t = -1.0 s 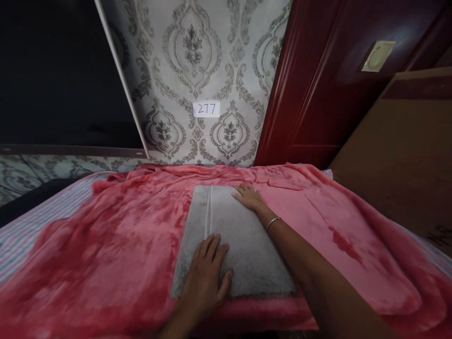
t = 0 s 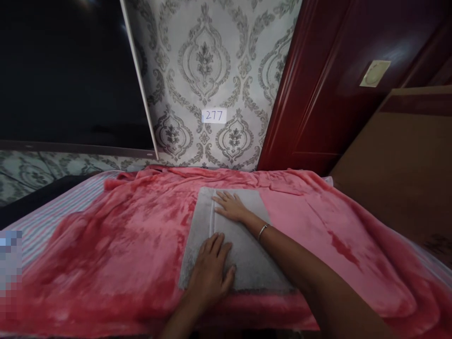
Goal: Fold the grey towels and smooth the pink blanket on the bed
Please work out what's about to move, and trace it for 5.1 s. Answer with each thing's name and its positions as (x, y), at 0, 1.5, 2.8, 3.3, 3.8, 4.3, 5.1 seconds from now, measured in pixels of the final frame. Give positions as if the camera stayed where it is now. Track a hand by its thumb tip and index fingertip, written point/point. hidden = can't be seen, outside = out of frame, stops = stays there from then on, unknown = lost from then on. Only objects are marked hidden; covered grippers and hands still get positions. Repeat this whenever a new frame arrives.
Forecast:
left hand: (228, 267)/(231, 246) (228, 263)/(228, 237) (244, 240)/(246, 225) (255, 222)/(258, 210) (251, 201)/(249, 191) (250, 200)/(249, 190) (263, 214)/(264, 203)
right hand: (213, 210)/(212, 197) (226, 254)/(217, 235) (242, 263)/(238, 241) stops

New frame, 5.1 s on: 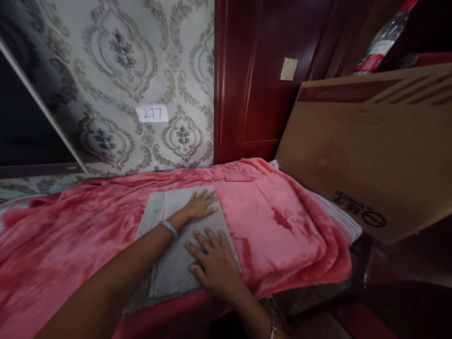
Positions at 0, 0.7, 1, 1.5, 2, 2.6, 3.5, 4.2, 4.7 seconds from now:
left hand: (217, 210)/(218, 199) (215, 198)/(215, 191) (214, 198)/(214, 188) (223, 226)/(227, 215) (222, 210)/(224, 201) (219, 197)/(216, 190) (200, 232)/(203, 214) (186, 292)/(196, 261) (185, 293)/(193, 264)
right hand: (188, 268)/(185, 245) (189, 271)/(185, 245) (188, 270)/(186, 245) (191, 266)/(187, 247) (208, 257)/(203, 236) (208, 258)/(203, 236) (209, 255)/(203, 237) (208, 253)/(202, 237) (183, 248)/(174, 237)

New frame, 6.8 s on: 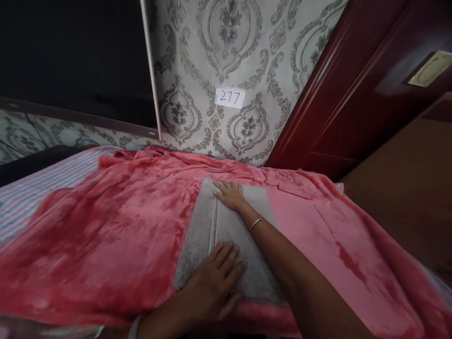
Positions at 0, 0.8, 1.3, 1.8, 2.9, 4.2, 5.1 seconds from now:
left hand: (234, 293)/(248, 266) (233, 292)/(246, 266) (233, 292)/(247, 265) (234, 291)/(248, 266) (232, 290)/(246, 267) (235, 290)/(245, 264) (247, 301)/(252, 258)
right hand: (213, 192)/(214, 182) (228, 206)/(227, 194) (226, 197)/(227, 186) (225, 196)/(227, 185) (248, 206)/(249, 195) (262, 216)/(266, 200) (289, 271)/(284, 242)

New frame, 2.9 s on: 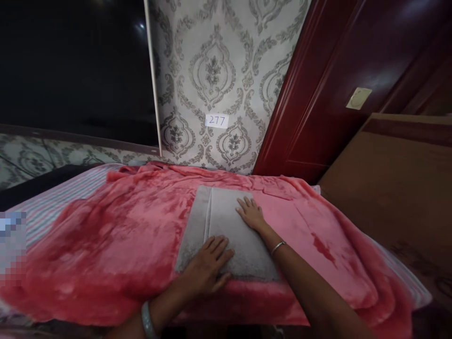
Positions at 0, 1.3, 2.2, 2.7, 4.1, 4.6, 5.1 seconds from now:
folded grey towel: (227, 231) (227, 231) (227, 231) (229, 228) (236, 197) (229, 209) (218, 241)
left hand: (225, 274)/(235, 254) (226, 274)/(234, 252) (236, 282)/(239, 247) (228, 262)/(239, 244) (229, 170)/(231, 167) (195, 188)/(197, 173) (176, 228)/(177, 217)
right hand: (237, 208)/(238, 199) (250, 216)/(254, 203) (267, 252)/(266, 233) (274, 253)/(268, 237) (258, 236)/(230, 222) (251, 205)/(249, 196) (222, 256)/(226, 244)

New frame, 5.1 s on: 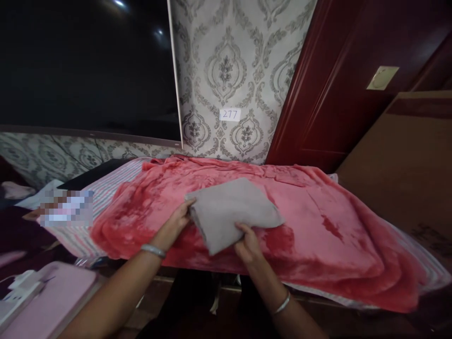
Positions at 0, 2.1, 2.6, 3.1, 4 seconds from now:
left hand: (199, 199)/(199, 193) (193, 205)/(190, 203) (195, 215)/(195, 204) (199, 220)/(205, 213) (197, 209)/(193, 205)
right hand: (235, 222)/(238, 215) (263, 211)/(263, 205) (262, 209)/(264, 202) unknown

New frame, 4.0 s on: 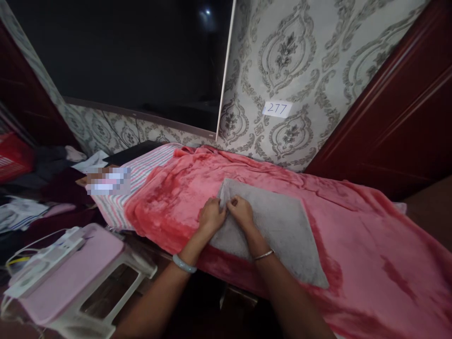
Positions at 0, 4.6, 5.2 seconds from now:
folded grey towel: (268, 229) (254, 224) (263, 221)
left hand: (224, 208)/(221, 202) (226, 183)/(227, 183) (226, 220)/(225, 217)
right hand: (228, 202)/(229, 205) (296, 203)/(296, 204) (314, 245)/(306, 242)

